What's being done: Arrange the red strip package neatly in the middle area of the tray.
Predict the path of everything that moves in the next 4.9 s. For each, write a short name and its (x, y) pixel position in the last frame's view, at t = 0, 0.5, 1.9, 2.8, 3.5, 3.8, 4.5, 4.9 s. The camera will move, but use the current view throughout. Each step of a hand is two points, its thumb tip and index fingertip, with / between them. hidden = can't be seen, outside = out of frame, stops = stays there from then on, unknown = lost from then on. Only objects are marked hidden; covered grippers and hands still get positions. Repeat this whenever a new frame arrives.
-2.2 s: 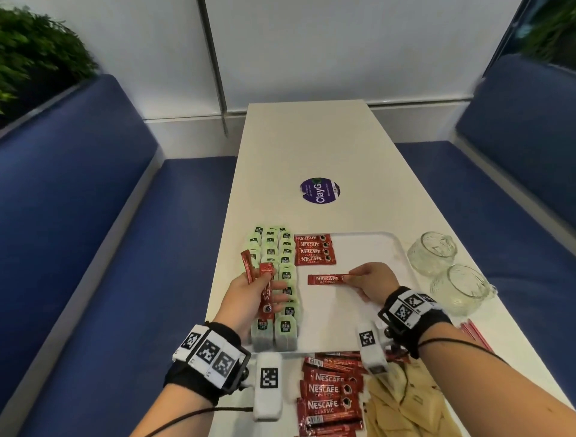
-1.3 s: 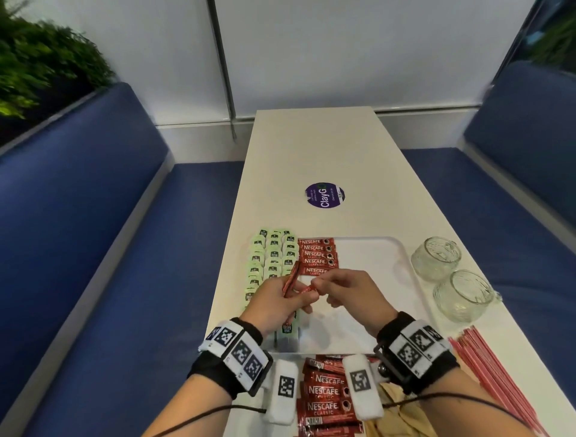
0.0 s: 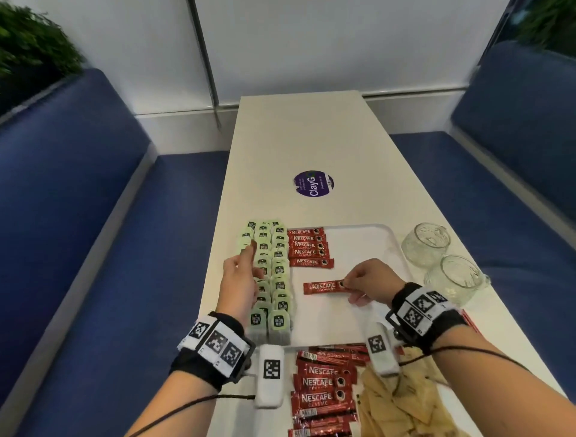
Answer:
red Nescafe stick: (325, 287) (311, 269) stops
red Nescafe stick: (267, 260) (265, 258) (321, 293) (313, 275) stops
red Nescafe stick: hidden hidden hidden hidden hidden hidden (317, 352) (313, 338)
red Nescafe stick: hidden hidden hidden hidden hidden hidden (280, 329) (272, 319)
left hand: (249, 246)/(256, 256) (253, 264)/(257, 261) (273, 264)/(276, 257) (290, 328)/(295, 318) (328, 420)/(316, 373) (323, 391)/(314, 372) (284, 349)/(294, 346) (293, 330)/(290, 341)
right hand: (345, 284)/(346, 288) (329, 268)/(340, 260) (340, 290)/(347, 298) (331, 327)/(333, 326) (337, 406)/(332, 390) (335, 390)/(330, 385) (336, 338)/(343, 341) (326, 333)/(329, 334)

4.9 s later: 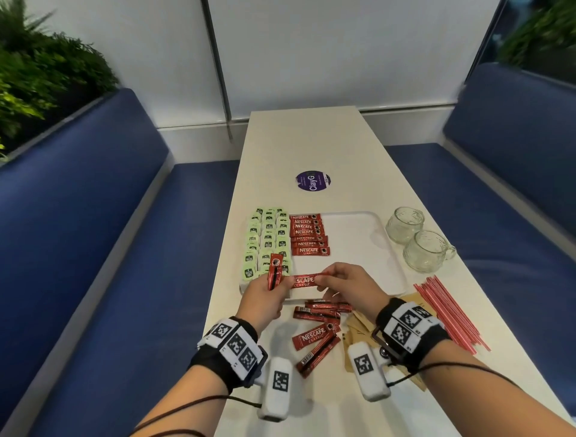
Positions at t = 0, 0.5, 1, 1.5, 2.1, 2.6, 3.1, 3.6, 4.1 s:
red Nescafe stick: (306, 280) (310, 268) (311, 253) stops
red Nescafe stick: (275, 271) (279, 258) (316, 267) (310, 259) hidden hidden hidden (312, 259) (312, 259)
red Nescafe stick: hidden hidden (275, 244) (278, 262) (299, 253) (300, 252) (305, 250) (317, 271) (312, 264)
red Nescafe stick: hidden hidden hidden (273, 239) (276, 241) (279, 243) (284, 244) (278, 236) (282, 246)
left hand: (291, 276)/(289, 286) (292, 261)/(292, 267) (277, 242)/(282, 246) (283, 243)/(284, 247) (310, 256)/(296, 255) (290, 246)/(289, 250) (295, 243)/(291, 248) (281, 242)/(279, 245) (287, 248)/(288, 260)
right hand: (316, 277)/(319, 280) (324, 264)/(325, 269) (329, 262)/(340, 269) (322, 250)/(337, 259) (311, 245)/(306, 248) (307, 246)/(308, 244) (321, 244)/(318, 247) (329, 265)/(334, 269) (324, 256)/(333, 267)

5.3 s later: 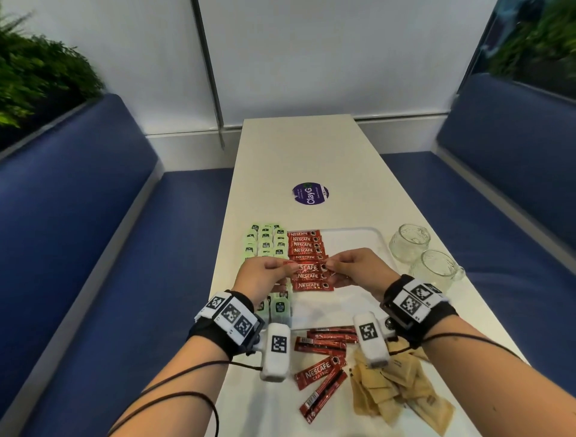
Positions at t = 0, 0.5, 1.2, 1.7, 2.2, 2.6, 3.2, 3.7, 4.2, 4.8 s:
red Nescafe stick: (308, 268) (316, 297) stops
red Nescafe stick: hidden hidden hidden (336, 346) (339, 326) (321, 314) (320, 293) (316, 300) stops
red Nescafe stick: hidden hidden hidden hidden (304, 324) (303, 295) (291, 270) (290, 269) (309, 270) (309, 268)
red Nescafe stick: hidden hidden hidden hidden hidden hidden hidden (277, 268) (285, 264) (280, 256)
left hand: (293, 266)/(294, 267) (281, 265)/(283, 267) (301, 301)/(298, 301) (332, 393)/(318, 357) (300, 341)/(303, 347) (317, 306)/(314, 312) (300, 272)/(298, 282) (288, 271)/(289, 276) (305, 267)/(303, 272) (301, 265)/(297, 268)
right hand: (328, 264)/(325, 266) (331, 292)/(340, 294) (337, 297)/(341, 296) (343, 356)/(341, 340) (352, 320)/(350, 322) (324, 309)/(327, 311) (342, 289)/(343, 291) (330, 297)/(346, 292) (321, 257)/(322, 263) (326, 266)/(326, 269)

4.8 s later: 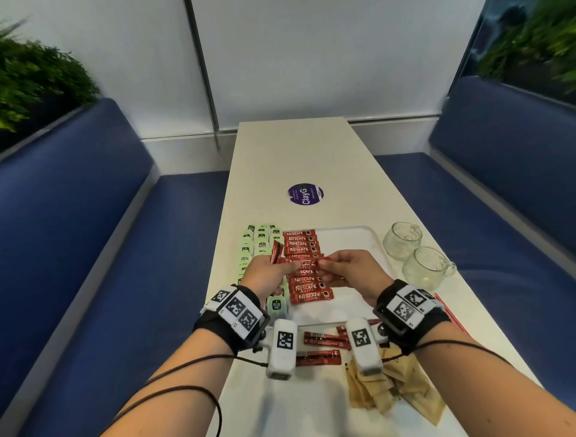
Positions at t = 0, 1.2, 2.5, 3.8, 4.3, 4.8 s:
red Nescafe stick: (275, 253) (285, 276) (322, 307) (312, 310) stops
red Nescafe stick: (355, 328) (355, 328) (355, 328) (355, 327) (343, 330) (335, 333)
red Nescafe stick: (326, 340) (326, 340) (326, 340) (330, 354) (320, 330) (300, 320)
red Nescafe stick: (318, 358) (318, 358) (318, 358) (328, 357) (315, 346) (304, 319)
left hand: (297, 262)/(293, 266) (279, 263)/(288, 281) (273, 270)/(275, 263) (328, 352)/(326, 342) (317, 350)/(307, 340) (304, 327)/(299, 344)
right hand: (321, 263)/(321, 266) (325, 270)/(333, 281) (341, 299)/(343, 303) (358, 341)/(357, 324) (351, 335)/(348, 330) (343, 331)/(344, 332)

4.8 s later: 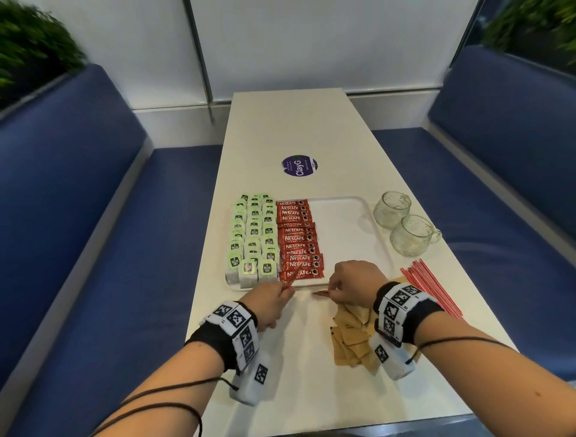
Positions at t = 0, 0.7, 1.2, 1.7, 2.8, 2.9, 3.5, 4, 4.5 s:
red Nescafe stick: (322, 293) (300, 252) (303, 278) (299, 270) stops
red Nescafe stick: (290, 281) (275, 241) (266, 232) (264, 229) (291, 244) (291, 243) (308, 275) (301, 277) (301, 276)
red Nescafe stick: (293, 280) (279, 245) (266, 262) (254, 278) (266, 247) (265, 246) (261, 255) (258, 263) (290, 250)
left hand: (293, 287)/(288, 302) (289, 247)/(288, 255) (268, 235)/(271, 248) (265, 237)/(273, 248) (287, 247)/(285, 251) (285, 247)/(281, 254) (260, 243)/(273, 257) (265, 247)/(268, 252) (297, 261)/(290, 260)
right hand: (329, 291)/(331, 293) (312, 253)/(316, 253) (315, 278)/(320, 272) (310, 270)/(323, 264) (304, 243)/(304, 247) (310, 241)/(308, 243) (324, 273)/(328, 276) (316, 274)/(329, 282) (294, 241)/(295, 253)

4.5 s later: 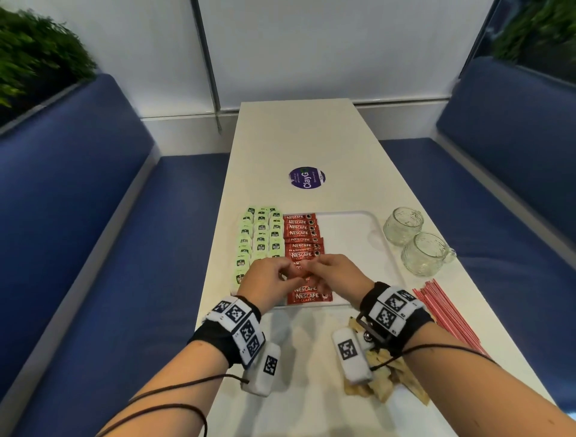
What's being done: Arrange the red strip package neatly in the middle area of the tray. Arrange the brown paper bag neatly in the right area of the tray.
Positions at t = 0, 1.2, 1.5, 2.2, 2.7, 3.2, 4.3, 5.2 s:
red Nescafe stick: (299, 270) (311, 279) (310, 299) (317, 300) stops
brown paper packet: hidden hidden hidden hidden hidden (361, 328) (327, 311) (298, 322)
bunch of brown paper packets: hidden hidden hidden hidden (391, 333) (391, 332) (366, 289) (298, 315)
brown paper packet: hidden hidden hidden hidden hidden (339, 355) (339, 355) (329, 349)
left hand: (306, 282)/(299, 280) (288, 274)/(289, 274) (285, 282)/(284, 280) (313, 292)/(314, 287) (385, 329)/(348, 326) (357, 338)/(344, 336) (326, 311)/(322, 304) (306, 320)/(306, 309)
right hand: (303, 261)/(303, 273) (329, 273)/(327, 274) (325, 296)/(328, 295) (340, 293)/(346, 283) (389, 359)/(393, 328) (387, 342)/(386, 320) (376, 281)/(372, 274) (330, 365)/(329, 331)

